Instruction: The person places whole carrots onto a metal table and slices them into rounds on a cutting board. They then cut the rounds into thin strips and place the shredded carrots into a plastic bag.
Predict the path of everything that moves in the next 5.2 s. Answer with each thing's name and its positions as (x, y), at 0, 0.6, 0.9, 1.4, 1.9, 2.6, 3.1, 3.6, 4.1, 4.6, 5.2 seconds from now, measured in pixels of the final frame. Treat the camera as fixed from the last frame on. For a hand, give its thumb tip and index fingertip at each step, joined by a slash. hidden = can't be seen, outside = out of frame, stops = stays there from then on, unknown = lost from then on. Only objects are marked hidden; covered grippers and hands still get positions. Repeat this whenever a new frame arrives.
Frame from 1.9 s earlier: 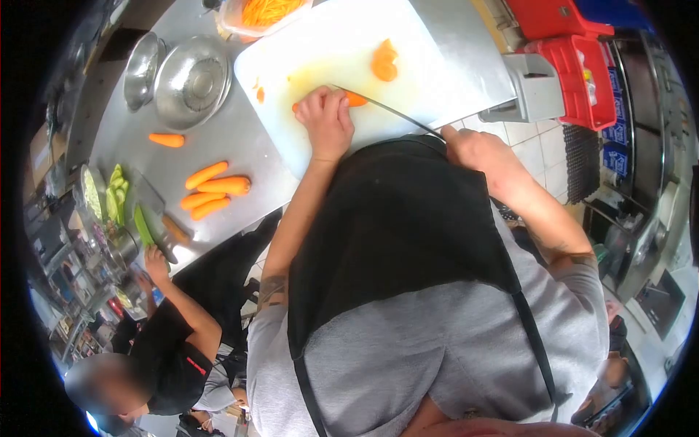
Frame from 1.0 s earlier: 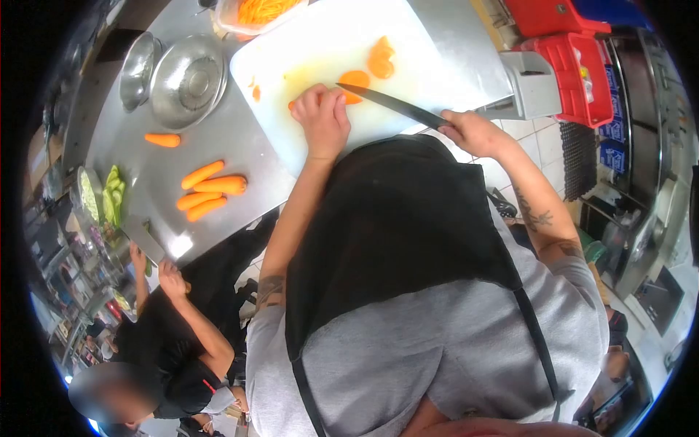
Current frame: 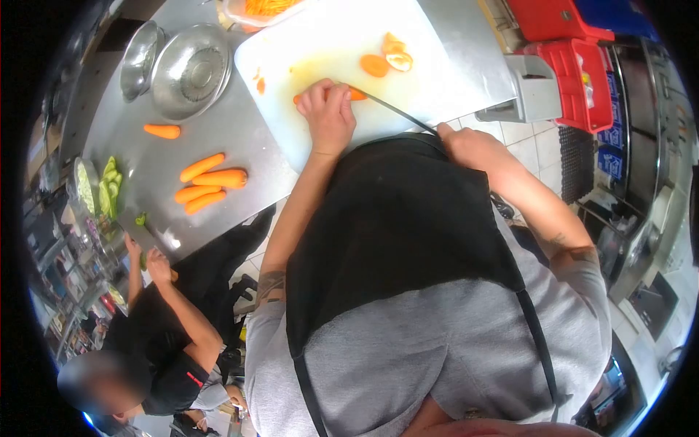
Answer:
chef's knife with yellow handle: (404, 115) (405, 109) (407, 116) (406, 118) (453, 89) (458, 100) (462, 104) (460, 98) (443, 92) (429, 82) (424, 79)
large peeled carrot: (329, 96) (329, 97) (329, 96) (327, 98) (327, 112) stops
left hand: (349, 94)/(348, 88) (346, 95)/(344, 89) (346, 95)/(345, 90) (344, 96)/(345, 88) (360, 88)/(355, 70) (370, 77)/(366, 58) (401, 67)/(382, 40) (405, 69)/(393, 44) (395, 72)/(392, 48) (388, 67)/(391, 56) (387, 63)/(390, 52)
right hand: (444, 158)/(448, 138) (447, 154)/(450, 133) (444, 165)/(451, 140) (442, 143)/(438, 135) (476, 128)/(482, 128) (479, 134)/(483, 133) (480, 136)/(484, 136) (478, 132)/(483, 133) (475, 129)/(467, 112) (462, 122)/(457, 107) (453, 110)/(453, 105)

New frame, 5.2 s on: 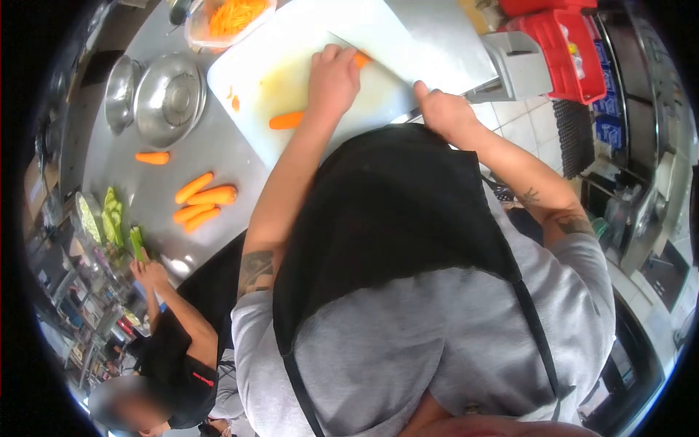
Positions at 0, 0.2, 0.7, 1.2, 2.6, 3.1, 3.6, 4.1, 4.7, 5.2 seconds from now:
chef's knife with yellow handle: (393, 72) (389, 68) (388, 72) (373, 62) (366, 67) (362, 72) (357, 67) (369, 66) (370, 81) (366, 79)
left hand: (353, 62)/(355, 50) (352, 63)/(354, 50) (352, 63)/(354, 53) (346, 65)/(351, 55) (340, 65)/(341, 59) (333, 68)/(336, 64) (335, 67)/(333, 65) (346, 70)/(335, 67) (334, 71)/(333, 67) (331, 70)/(330, 67)
right hand: (427, 99)/(427, 93) (422, 96)/(421, 88) (419, 98)/(420, 92) (408, 88)/(408, 83) (400, 95)/(400, 89) (399, 103)/(397, 97) (392, 92)/(391, 86) (396, 82)/(396, 74) (410, 109)/(407, 99) (403, 108)/(400, 99)

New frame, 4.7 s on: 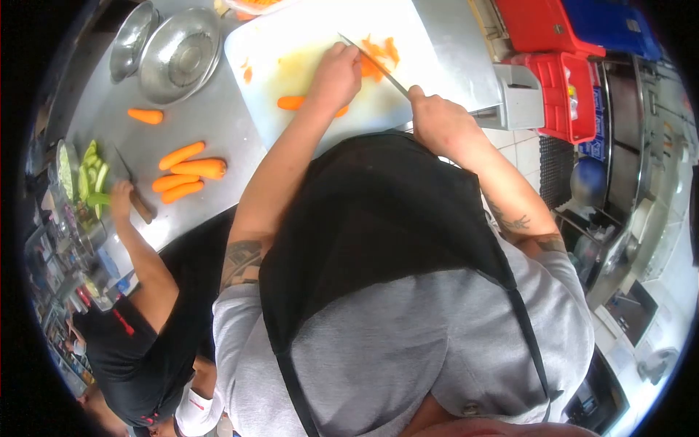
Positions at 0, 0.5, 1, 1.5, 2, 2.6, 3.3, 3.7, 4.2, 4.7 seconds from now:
chef's knife with yellow handle: (393, 81) (386, 79) (375, 69) (377, 75) (371, 72) (370, 76) (374, 84) (378, 80) (393, 69) (401, 78)
left hand: (356, 64)/(357, 60) (353, 63)/(353, 60) (352, 64)/(350, 62) (350, 65)/(348, 63) (347, 67)/(349, 64) (346, 67)/(346, 65) (345, 68)/(343, 68) (346, 67)/(346, 60) (361, 86)/(354, 60) (376, 91)/(366, 57)
right hand: (426, 116)/(424, 106) (416, 114)/(414, 105) (406, 102)/(404, 97) (409, 108)/(407, 102) (401, 105)/(400, 99) (402, 112)/(400, 104) (408, 124)/(408, 115) (402, 106)/(403, 98) (409, 94)/(416, 94) (414, 98)/(420, 101)

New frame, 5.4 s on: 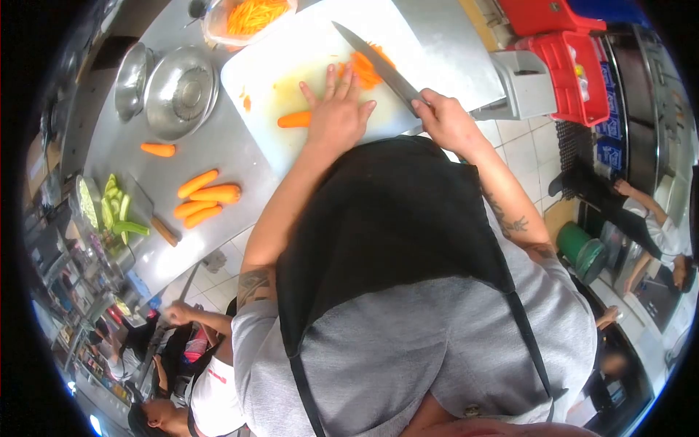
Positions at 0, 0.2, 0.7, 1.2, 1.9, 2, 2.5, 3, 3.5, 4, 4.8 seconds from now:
chef's knife with yellow handle: (398, 83) (392, 85) (400, 89) (414, 95) (446, 86) (436, 74) (408, 30) outside outside outside outside
white cutting board: (325, 83) (325, 83) (325, 83) (325, 83) (334, 85) (328, 85) (336, 75) (361, 58) (386, 33) (388, 14) outside
large peeled carrot: (308, 118) (308, 118) (308, 118) (308, 118) (314, 118) (313, 118) (329, 112) (382, 87) (423, 49) (428, 19) (437, 10)
bunch of carrot slices: (367, 68) (366, 68) (369, 67) (367, 70) (360, 67) (359, 66) (382, 46) (395, 12) outside outside outside
left hand: (369, 102)/(352, 70) (378, 100)/(360, 63) (382, 109)/(363, 72) (404, 120)/(405, 73) (294, 122)/(262, 97) (268, 124)/(239, 113) (296, 127)/(264, 125) (358, 114)/(324, 125) (417, 80)/(394, 103) (436, 44)/(422, 70) outside/(429, 10)
right hand: (415, 104)/(421, 110) (412, 105)/(420, 111) (420, 117)/(426, 116) (436, 129)/(444, 98) (455, 113)/(459, 104) (445, 101)/(446, 103) (424, 48)/(427, 53) (427, 5)/(433, 9) outside outside outside

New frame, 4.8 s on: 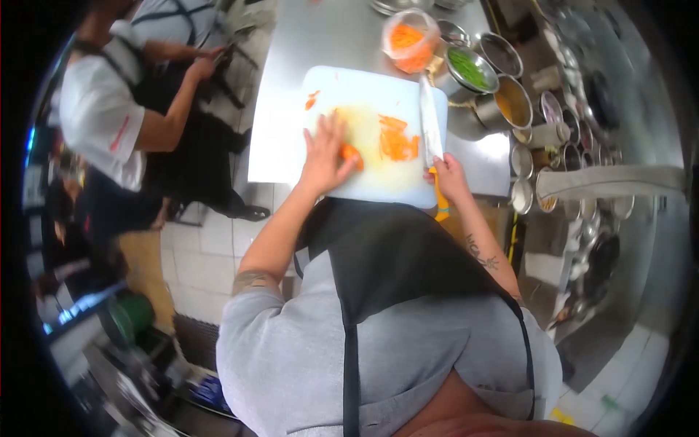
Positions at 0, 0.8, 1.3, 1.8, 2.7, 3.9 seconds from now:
chef's knife with yellow handle: (433, 142) (434, 143) (396, 169) (408, 174) (412, 189) (408, 188)
large peeled carrot: (344, 150) (343, 150) (364, 147) (369, 151) stops
bunch of carrot slices: (396, 139) (417, 143) stops
left hand: (353, 156)/(340, 121) (318, 161)/(298, 141) (369, 159)/(370, 149) (376, 160)/(379, 152) stops
right hand: (434, 157)/(429, 160) (438, 155)/(431, 154) (412, 193)/(412, 187) (419, 195)/(419, 188) (423, 212)/(426, 209) (424, 216)/(425, 211)

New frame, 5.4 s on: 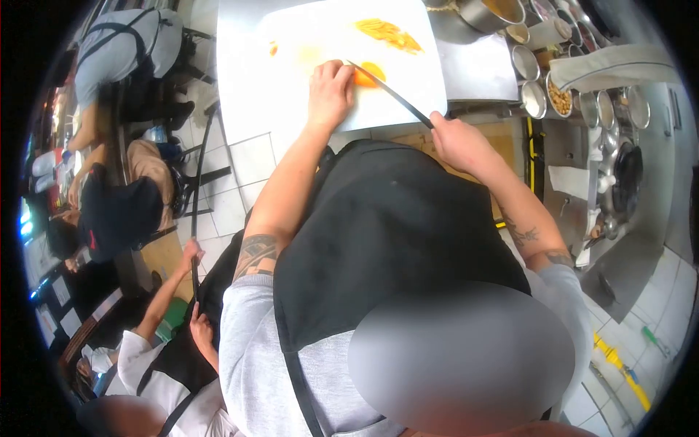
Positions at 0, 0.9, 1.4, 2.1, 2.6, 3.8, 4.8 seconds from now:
chef's knife with yellow handle: (406, 105) (412, 107) (405, 115) (404, 107) (398, 113) (392, 108) (389, 117)
right hand: (437, 132)/(439, 128) (448, 134)/(448, 129) (429, 137)/(430, 134) (439, 138)/(438, 132) (421, 138)/(425, 135) (419, 136)/(425, 134) (406, 142)/(411, 138)

